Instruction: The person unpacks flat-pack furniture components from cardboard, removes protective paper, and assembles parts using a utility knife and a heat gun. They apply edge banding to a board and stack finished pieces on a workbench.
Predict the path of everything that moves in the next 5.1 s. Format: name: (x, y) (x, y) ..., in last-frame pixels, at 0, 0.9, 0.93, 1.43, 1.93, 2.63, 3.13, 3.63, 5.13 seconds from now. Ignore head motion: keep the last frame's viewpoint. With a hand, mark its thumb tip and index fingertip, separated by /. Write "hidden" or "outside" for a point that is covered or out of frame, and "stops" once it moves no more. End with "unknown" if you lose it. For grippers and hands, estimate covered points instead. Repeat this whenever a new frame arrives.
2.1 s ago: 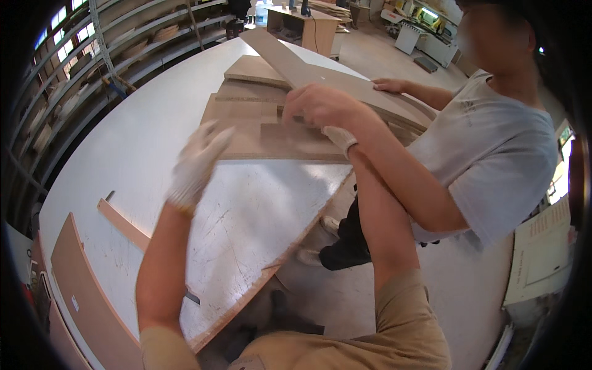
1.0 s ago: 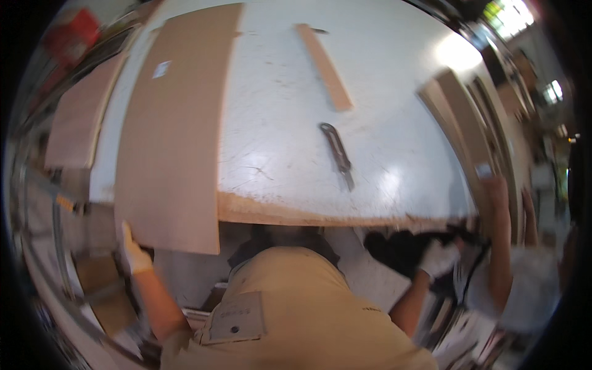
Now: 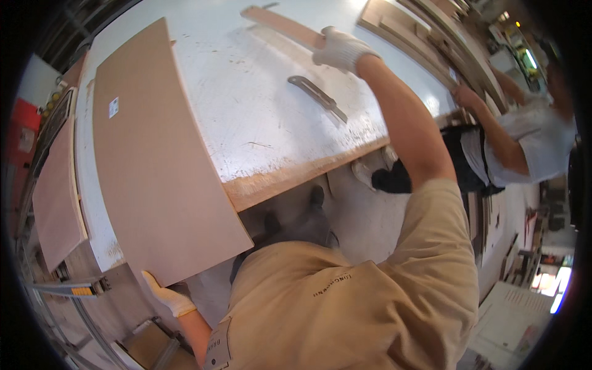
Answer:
large brown board with white label: (153, 157) (153, 167) (151, 168) (143, 171) (180, 144) (180, 144) hidden hidden (192, 144)
narrow wooden slat: (289, 28) (313, 172) (309, 170) (275, 172) hidden hidden hidden hidden hidden
left hand: (141, 272)/(149, 257) (140, 266)/(140, 255) (140, 267)/(140, 256) (144, 268)/(144, 258) (179, 233)/(191, 246) (353, 61)/(360, 47) unknown
right hand: (321, 59)/(325, 40) (314, 199)/(321, 195) (310, 194)/(316, 190) (276, 177)/(275, 169) (335, 208)/(335, 206) (343, 211)/(342, 211) (334, 198)/(331, 199) (329, 204)/(326, 205) (278, 138)/(272, 141)

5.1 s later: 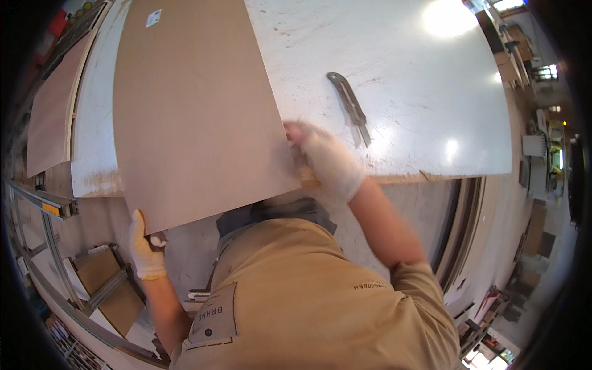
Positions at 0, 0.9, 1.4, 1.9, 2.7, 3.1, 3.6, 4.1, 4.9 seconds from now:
large brown board with white label: (199, 97) (387, 88) (471, 100) (480, 102) (426, 91) (431, 98) (430, 100) (457, 86) (457, 86)
left hand: (130, 209)/(143, 210) (344, 145)/(349, 131) (471, 115)/(462, 107) (494, 131)/(492, 118) (483, 152)/(478, 151) (483, 162)/(480, 155) (486, 166)/(486, 166) (480, 63)/(478, 58) (475, 24)/(471, 20)
right hand: (286, 130)/(279, 128) (462, 147)/(450, 126) (501, 145)/(500, 137) (494, 171)/(497, 162) (499, 178)/(497, 176) (498, 134)/(494, 130) (493, 107)/(490, 106) (479, 74)/(474, 73) (452, 26)/(449, 26)

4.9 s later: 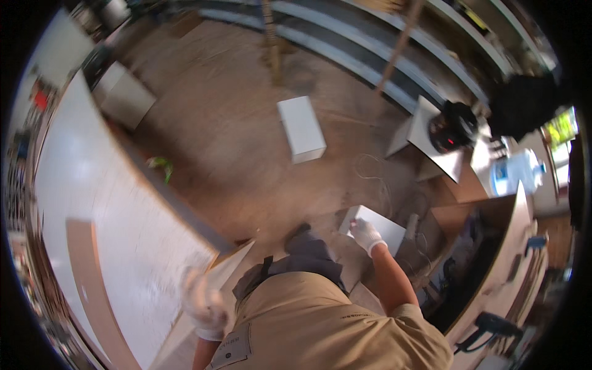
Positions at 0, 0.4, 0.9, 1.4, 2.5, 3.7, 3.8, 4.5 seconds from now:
tangle of thin brown trimmings: hidden hidden (468, 41) (466, 54) (456, 46) (440, 41) (440, 42) (441, 32)
left hand: (208, 293)/(202, 278) (352, 140)/(353, 130) (446, 84)/(442, 82) (461, 52)/(457, 49) (434, 61)/(437, 57) (438, 41)/(445, 42) (438, 42)/(446, 42) (439, 26)/(439, 20)
right hand: (351, 231)/(351, 227) (398, 223)/(396, 216) (405, 223)/(402, 224) (367, 246)/(365, 247) (363, 199)/(358, 199) (373, 185)/(371, 185) (373, 188)/(371, 188) (376, 191)/(374, 191)

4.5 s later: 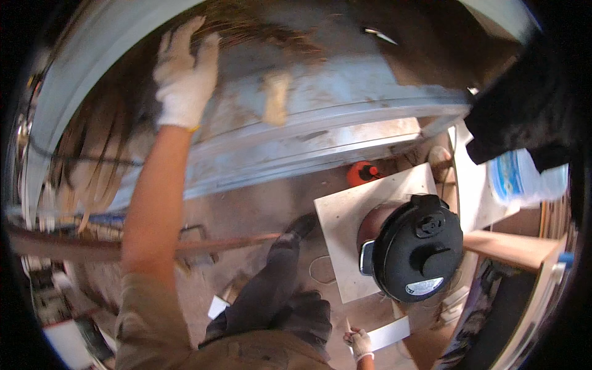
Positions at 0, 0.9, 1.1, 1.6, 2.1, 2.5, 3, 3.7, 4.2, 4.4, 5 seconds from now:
small pale edge-banding piece: (349, 327) hidden hidden hidden hidden hidden outside outside hidden hidden hidden
left hand: (226, 38)/(211, 17) (248, 9)/(241, 6) outside (352, 19)/outside (391, 348)/(415, 329) outside outside unknown
right hand: (352, 337)/(352, 329) (323, 343)/(324, 340) (326, 336)/(326, 336) (332, 342)/(330, 338) outside outside outside outside outside unknown

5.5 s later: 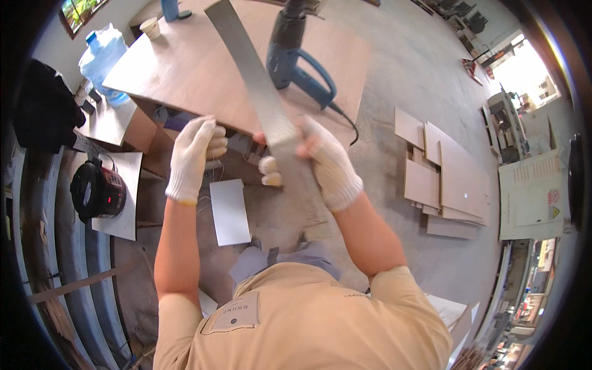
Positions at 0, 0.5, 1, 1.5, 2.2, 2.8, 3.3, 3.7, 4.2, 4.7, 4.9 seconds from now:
wavy grey-beige edge-banding strip: (273, 116) (451, 127) (397, 94) (375, 70) (368, 17) (347, 114) (350, 97) (356, 114) (355, 143) (366, 115) (367, 115)
blue heat gun: (291, 54) (277, 57) stops
left hand: (211, 121)/(216, 120) (277, 78)/(278, 84) (287, 79)/(285, 82) (268, 75)/(277, 86) (271, 104)/(265, 106) (330, 96)/(317, 84) (309, 125)/(294, 113) (289, 120)/(278, 106) (257, 138)/(267, 127) (312, 125)/(313, 119) (327, 127)/(323, 122)
right hand: (298, 149)/(275, 123) (432, 154)/(432, 127) (403, 93)/(389, 88) (374, 58)/(359, 59) (372, 32)/(362, 14) (363, 133)/(332, 95) (356, 102)/(320, 94) (354, 105)/(329, 126) (365, 128)/(334, 153) (370, 101)/(353, 122) (364, 100)/(350, 114)

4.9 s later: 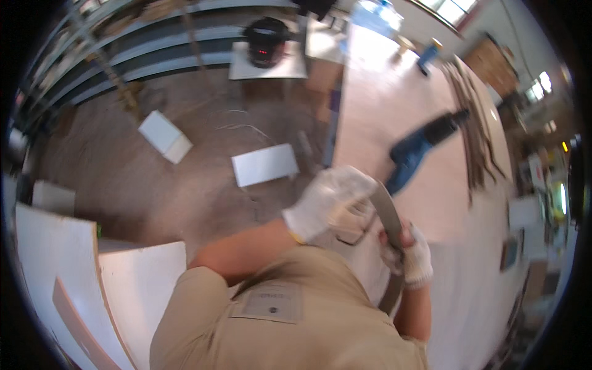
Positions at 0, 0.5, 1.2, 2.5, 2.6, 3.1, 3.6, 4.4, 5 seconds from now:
wavy grey-beige edge-banding strip: (393, 231) (372, 268) (484, 204) hidden hidden hidden hidden (470, 151) (475, 159)
left hand: (369, 185)/(373, 188) (382, 261)/(390, 264) (322, 197)/(328, 200) (318, 218)/(319, 221) (327, 215)/(328, 221) (297, 230)/(300, 231) (304, 231)/(304, 231) (300, 240)/(302, 237) (311, 233)/(313, 232)
right hand: (407, 227)/(387, 229) (395, 268)/(385, 265) (494, 187)/(493, 171) (480, 160)/(485, 145) (487, 166)/(493, 152) (482, 134)/(482, 122) (457, 113)/(459, 100) (477, 148)/(481, 138) (468, 160)/(477, 153)

